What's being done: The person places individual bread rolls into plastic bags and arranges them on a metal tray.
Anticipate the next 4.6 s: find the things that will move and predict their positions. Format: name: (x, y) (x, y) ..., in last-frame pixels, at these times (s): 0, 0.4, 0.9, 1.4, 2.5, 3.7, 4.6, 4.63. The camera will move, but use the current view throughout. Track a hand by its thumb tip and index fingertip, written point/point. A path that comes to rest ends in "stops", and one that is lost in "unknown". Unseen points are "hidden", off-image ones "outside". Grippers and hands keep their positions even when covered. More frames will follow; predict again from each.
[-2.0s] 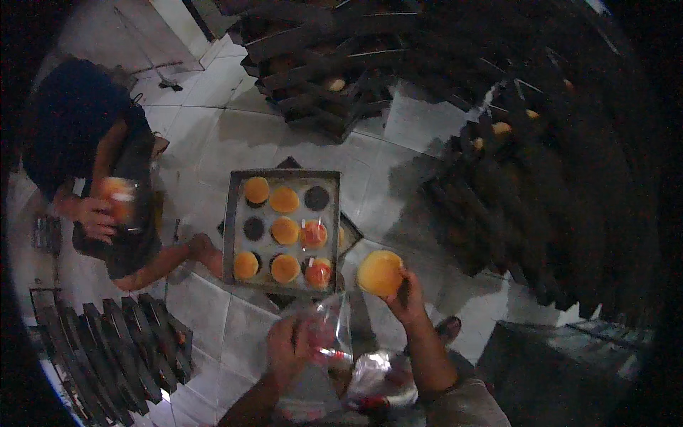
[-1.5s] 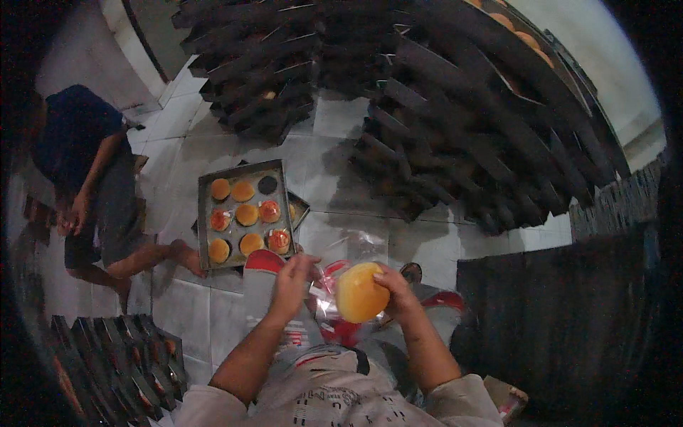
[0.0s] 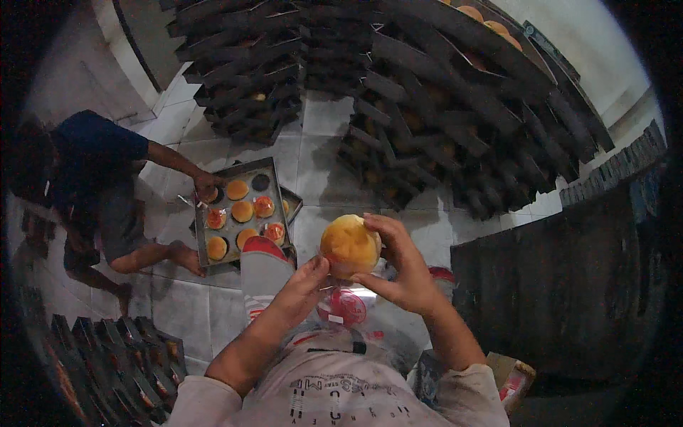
round golden bread roll: (350, 246) (348, 241) (351, 243) (345, 237) (346, 245) (329, 251) hidden hidden
clear plastic bag with red logo: (344, 278) (344, 279) (344, 285) (343, 282) (344, 278) (331, 249) (344, 294) (345, 294)
left hand: (323, 260)/(342, 256) (322, 248)/(343, 246) (317, 252)/(332, 245) (315, 251)/(329, 241) (313, 243)/(329, 236) (294, 236)/(307, 229) (341, 282)/(339, 275) (343, 281)/(340, 275)
right hand: (358, 279)/(368, 223) (363, 262)/(366, 236) (378, 251)/(379, 245) (378, 241)/(378, 236) (376, 237)/(374, 233) (382, 236)/(382, 238) (345, 271)/(348, 267) (352, 266)/(355, 263)

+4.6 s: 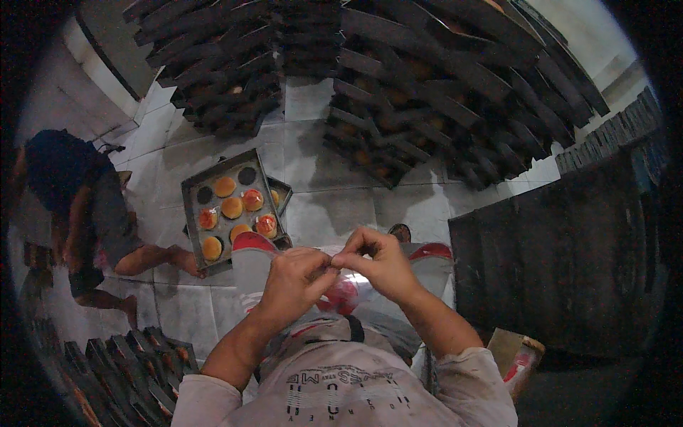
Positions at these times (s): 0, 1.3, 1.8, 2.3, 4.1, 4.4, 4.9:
round golden bread roll: hidden (328, 285) (333, 292) (322, 272) (252, 172) stops
clear plastic bag with red logo: (337, 285) (331, 282) (332, 286) (321, 266) (251, 170) stops
clear plastic bag with red logo: hidden hidden hidden hidden hidden (343, 270) (280, 245)
left hand: (333, 272)/(330, 266) (318, 270)/(322, 268) (319, 273)/(321, 271) (270, 251)/(279, 251) (327, 273)/(326, 266) (332, 279)/(332, 270) (261, 248)/(259, 245)
right hand: (342, 255)/(346, 251) (381, 265)/(384, 259) (330, 265)/(325, 255) (409, 233)/(409, 225) (400, 220)/(408, 202) (374, 261)/(372, 238) (353, 230)/(364, 231)

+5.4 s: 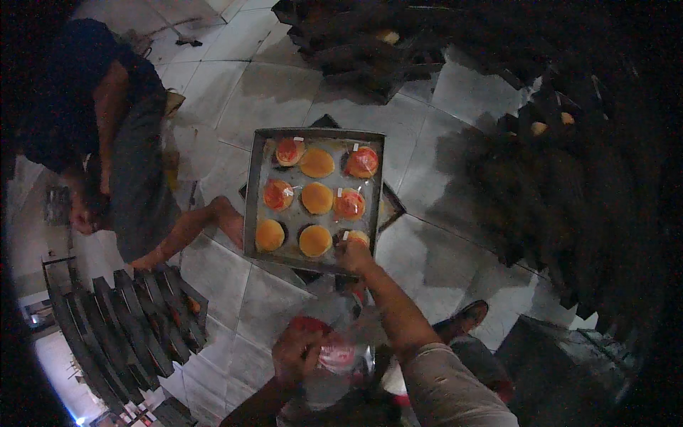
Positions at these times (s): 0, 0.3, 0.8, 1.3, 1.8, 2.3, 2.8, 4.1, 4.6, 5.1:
round golden bread roll: (315, 240) (315, 239) (353, 277) (502, 392) outside outside outside outside outside outside
clear plastic bag with red logo: (336, 339) (328, 330) (331, 343) (388, 404) outside outside outside outside outside outside
left hand: (318, 342)/(315, 332) (329, 335)/(327, 323) (320, 339)/(323, 332) (371, 397)/(383, 385) outside/(408, 414) outside/(398, 425) outside outside outside outside
right hand: (335, 256)/(337, 251) (313, 243)/(321, 231) (352, 279)/(362, 254) (528, 379)/(524, 341) outside (500, 411)/(524, 389) outside outside outside outside

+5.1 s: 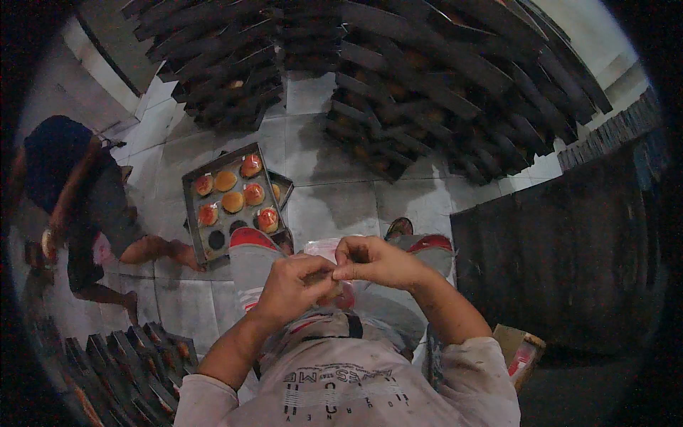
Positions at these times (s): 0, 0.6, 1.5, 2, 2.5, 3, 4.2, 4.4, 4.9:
round golden bread roll: (335, 292) (342, 272) (328, 263) (334, 253) (304, 218) (324, 245) (270, 234) (232, 224) (242, 228)
clear plastic bag with red logo: (336, 289) (340, 264) (329, 261) (337, 250) (304, 218) (318, 242) (269, 237) (230, 222) (241, 226)
left hand: (333, 279)/(333, 271) (292, 235)/(300, 238) (313, 251)/(312, 240) (319, 254)/(317, 247) (305, 241)/(311, 238) (240, 225)/(267, 213) (203, 278)/(213, 275) (279, 265)/(276, 258) (332, 269)/(331, 263)
right hand: (336, 275)/(340, 268) (375, 238)/(371, 227) (329, 253)/(320, 229) (344, 233)/(343, 224) (439, 233)/(447, 211) (323, 240)/(317, 220) (232, 246)/(234, 206) (216, 237)/(207, 209) (403, 205)/(406, 200)

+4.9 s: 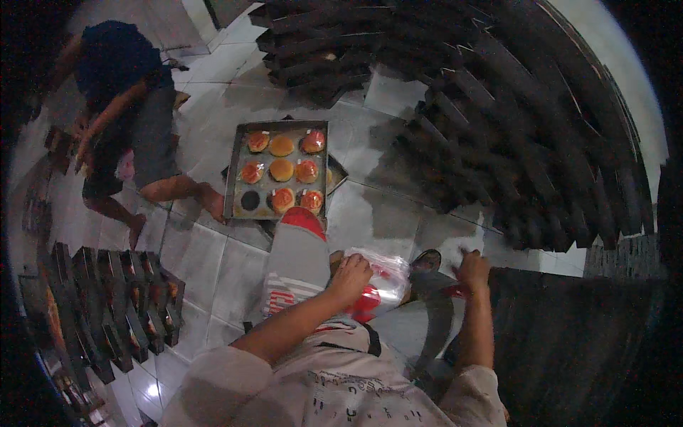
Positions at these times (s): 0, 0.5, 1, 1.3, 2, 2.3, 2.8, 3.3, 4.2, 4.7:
round golden bread roll: (281, 170) (281, 170) (281, 170) (280, 174) (347, 219) (416, 207) (381, 248) (385, 248) (357, 260) (354, 294)
clear plastic bag with red logo: (376, 283) (355, 292) (302, 281) (300, 287) (309, 261) (323, 261) (359, 267) (365, 266) (358, 244) (350, 282)
left hand: (364, 281)/(365, 274) (339, 250)/(335, 248) (281, 244)/(278, 242) (281, 238)/(277, 238) (292, 218)/(289, 214) (320, 231)/(327, 227) (361, 268)/(372, 253) (351, 253)/(372, 242) (336, 242)/(347, 237) (369, 291)/(366, 285)
right hand: (455, 248)/(457, 243) (371, 245)/(370, 247) (288, 174)/(292, 174) (278, 176)/(287, 164) (350, 213)/(356, 206) (434, 200)/(428, 186) (416, 268)/(421, 253) (439, 265)/(435, 266) (425, 249)/(423, 244) (386, 282)/(378, 262)

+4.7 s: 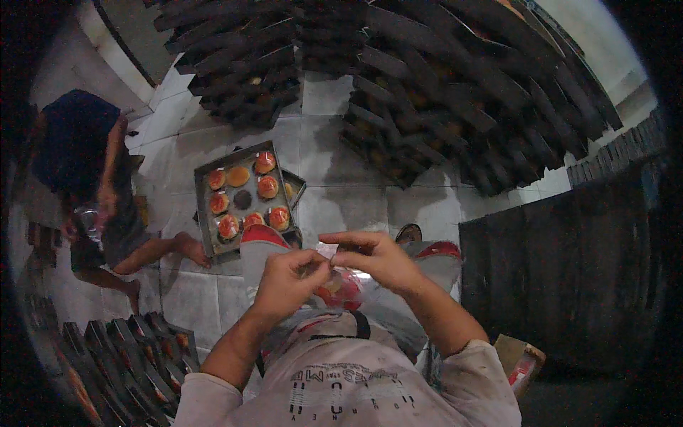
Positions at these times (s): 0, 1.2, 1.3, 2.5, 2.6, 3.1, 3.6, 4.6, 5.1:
round golden bread roll: (334, 286) hidden hidden (314, 279) (306, 245) (242, 200) (242, 200) (242, 200) hidden
clear plastic bag with red logo: (335, 280) (340, 287) (341, 286) (315, 283) (304, 250) (242, 198) (242, 198) (242, 198) hidden
clear plastic bag with red logo: hidden hidden hidden hidden hidden (359, 283) (357, 270) (354, 268) (285, 232)
left hand: (328, 270)/(326, 266) (341, 272)/(337, 268) (343, 271)/(338, 269) (267, 291)/(268, 293) (227, 274)/(236, 272) (346, 263)/(344, 257) (347, 266)/(346, 248) (339, 265)/(336, 261) (272, 239)/(271, 238)
right hand: (337, 256)/(327, 241) (351, 261)/(359, 254) (356, 256)/(364, 250) (300, 268)/(302, 261) (281, 248)/(290, 211) (315, 242)/(314, 221) (371, 267)/(371, 247) (418, 242)/(417, 230) (353, 206)/(352, 210)

